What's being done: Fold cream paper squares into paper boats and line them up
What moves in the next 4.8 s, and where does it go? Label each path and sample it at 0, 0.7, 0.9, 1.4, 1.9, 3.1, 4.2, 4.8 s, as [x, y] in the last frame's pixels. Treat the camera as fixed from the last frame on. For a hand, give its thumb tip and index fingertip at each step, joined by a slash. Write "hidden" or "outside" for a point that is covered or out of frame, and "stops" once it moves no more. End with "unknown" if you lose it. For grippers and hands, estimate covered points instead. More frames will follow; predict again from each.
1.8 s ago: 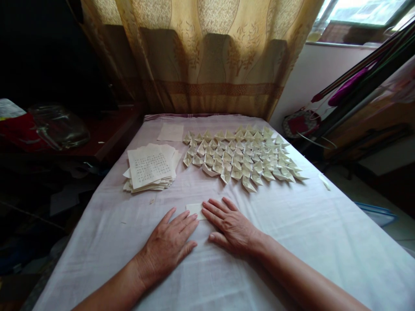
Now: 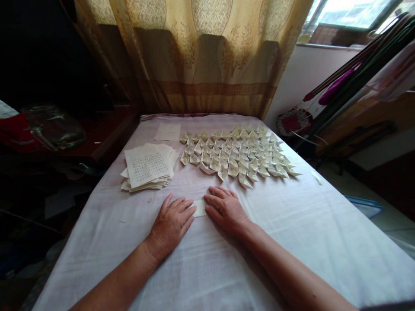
small folded cream paper: [198, 208] [197, 207] [197, 206] [197, 202] stops
left hand: [192, 215]/[197, 209] [191, 215]/[197, 200] [189, 212]/[194, 203] [184, 207]/[193, 208] [190, 209]/[196, 210] [192, 211]/[190, 214] [192, 206]/[191, 207] [192, 205]/[190, 205]
right hand: [207, 207]/[203, 199] [206, 210]/[201, 199] [208, 210]/[203, 209] [206, 212]/[200, 211] [202, 212]/[199, 210] [207, 215]/[202, 215] [206, 215]/[199, 212] [206, 216]/[198, 211]

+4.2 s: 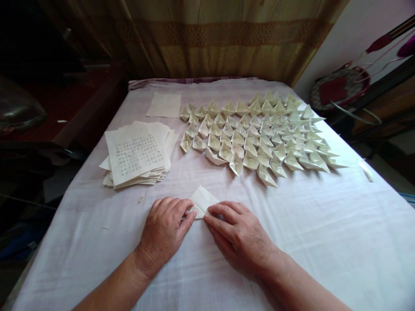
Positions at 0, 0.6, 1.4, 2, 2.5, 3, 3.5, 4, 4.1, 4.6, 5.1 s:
left hand: [194, 210]/[192, 210] [193, 209]/[191, 208] [192, 209]/[191, 207] [191, 209]/[190, 206] [192, 208]/[190, 208] [189, 224]/[199, 209] [178, 238]/[188, 219] [181, 241]/[190, 220] [180, 242]/[188, 222] [189, 228]/[188, 225] [194, 215]/[196, 219]
right hand: [211, 226]/[202, 219] [212, 226]/[201, 218] [208, 226]/[199, 216] [207, 226]/[199, 218] [206, 227]/[196, 215] [205, 227]/[196, 214] [206, 226]/[200, 218] [210, 230]/[198, 218] [211, 231]/[199, 218] [215, 229]/[201, 220] [222, 218]/[212, 206]

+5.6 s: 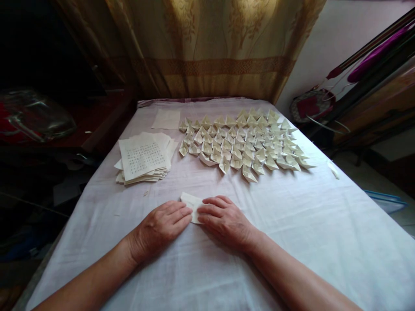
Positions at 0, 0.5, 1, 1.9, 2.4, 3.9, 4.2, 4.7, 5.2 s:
small folded cream paper: [193, 206] [192, 205] [191, 205] [191, 203] [191, 202] [194, 204] [193, 205] [193, 203] [197, 191]
left hand: [184, 220]/[191, 218] [183, 224]/[192, 218] [183, 223]/[192, 217] [185, 223]/[196, 215] [185, 222]/[196, 217] [186, 226]/[193, 222] [187, 225]/[193, 222] [188, 223]/[193, 222] [196, 202]/[196, 201]
right hand: [200, 220]/[199, 221] [201, 208]/[202, 212] [200, 206]/[201, 210] [199, 205]/[201, 210] [201, 207]/[200, 204] [196, 212]/[202, 207] [205, 205]/[202, 206] [208, 206]/[199, 205] [204, 202]/[198, 202]

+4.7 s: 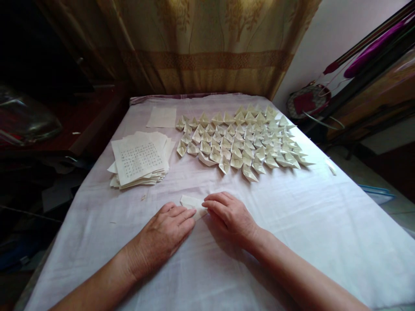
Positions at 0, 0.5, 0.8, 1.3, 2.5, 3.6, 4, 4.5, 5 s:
small folded cream paper: [195, 206] [198, 193] [198, 193] [199, 193] [195, 195] [197, 194] [199, 196] [199, 197] [199, 205]
left hand: [190, 227]/[195, 225] [198, 205]/[198, 204] [190, 203]/[199, 202] [190, 204]/[199, 202] [175, 210]/[182, 197] [193, 212]/[200, 203] [196, 212]/[199, 202] [191, 203]/[195, 202] [189, 205]/[196, 202]
right hand: [210, 209]/[201, 208] [206, 204]/[200, 204] [204, 213]/[197, 210] [204, 214]/[196, 211] [201, 215]/[196, 212] [214, 195]/[205, 187] [212, 197]/[206, 192] [212, 200]/[204, 198] [208, 201]/[202, 197]

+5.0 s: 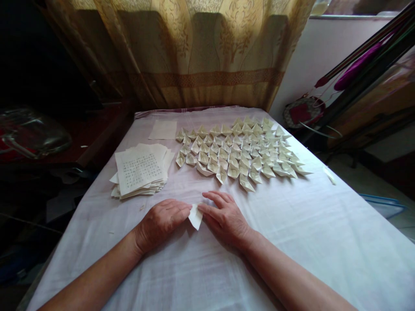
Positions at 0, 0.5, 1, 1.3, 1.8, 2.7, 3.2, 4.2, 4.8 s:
small folded cream paper: [195, 216] [188, 222] [192, 220] [193, 220] [191, 221] [193, 219] [192, 220] [191, 221] [188, 221]
left hand: [185, 215]/[193, 212] [184, 214]/[188, 213] [185, 231]/[191, 224] [186, 235]/[191, 222] [186, 232]/[192, 217] [189, 230]/[194, 223] [187, 223]/[190, 224] [184, 218]/[182, 221] [181, 218]/[182, 220]
right hand: [205, 212]/[199, 207] [201, 222]/[197, 223] [199, 229]/[195, 226] [202, 229]/[196, 222] [199, 226]/[196, 222] [201, 221]/[199, 224] [201, 217]/[201, 222] [201, 216]/[202, 221] [195, 218]/[197, 217]

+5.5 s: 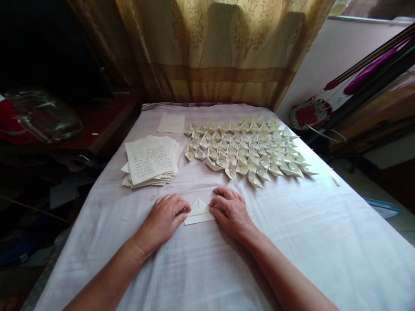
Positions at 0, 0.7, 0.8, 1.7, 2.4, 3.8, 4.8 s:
small folded cream paper: [199, 213] [202, 211] [202, 209] [210, 195] [208, 203] [200, 210] [200, 209]
left hand: [185, 214]/[189, 213] [193, 210]/[196, 200] [193, 209]/[199, 201] [208, 198]/[204, 194] [203, 204]/[210, 198] [190, 214]/[188, 220] [190, 214]/[185, 221]
right hand: [212, 208]/[211, 207] [212, 206]/[209, 206] [212, 206]/[209, 206] [214, 204]/[214, 189] [217, 201]/[210, 199] [211, 206]/[215, 212] [211, 205]/[216, 212]

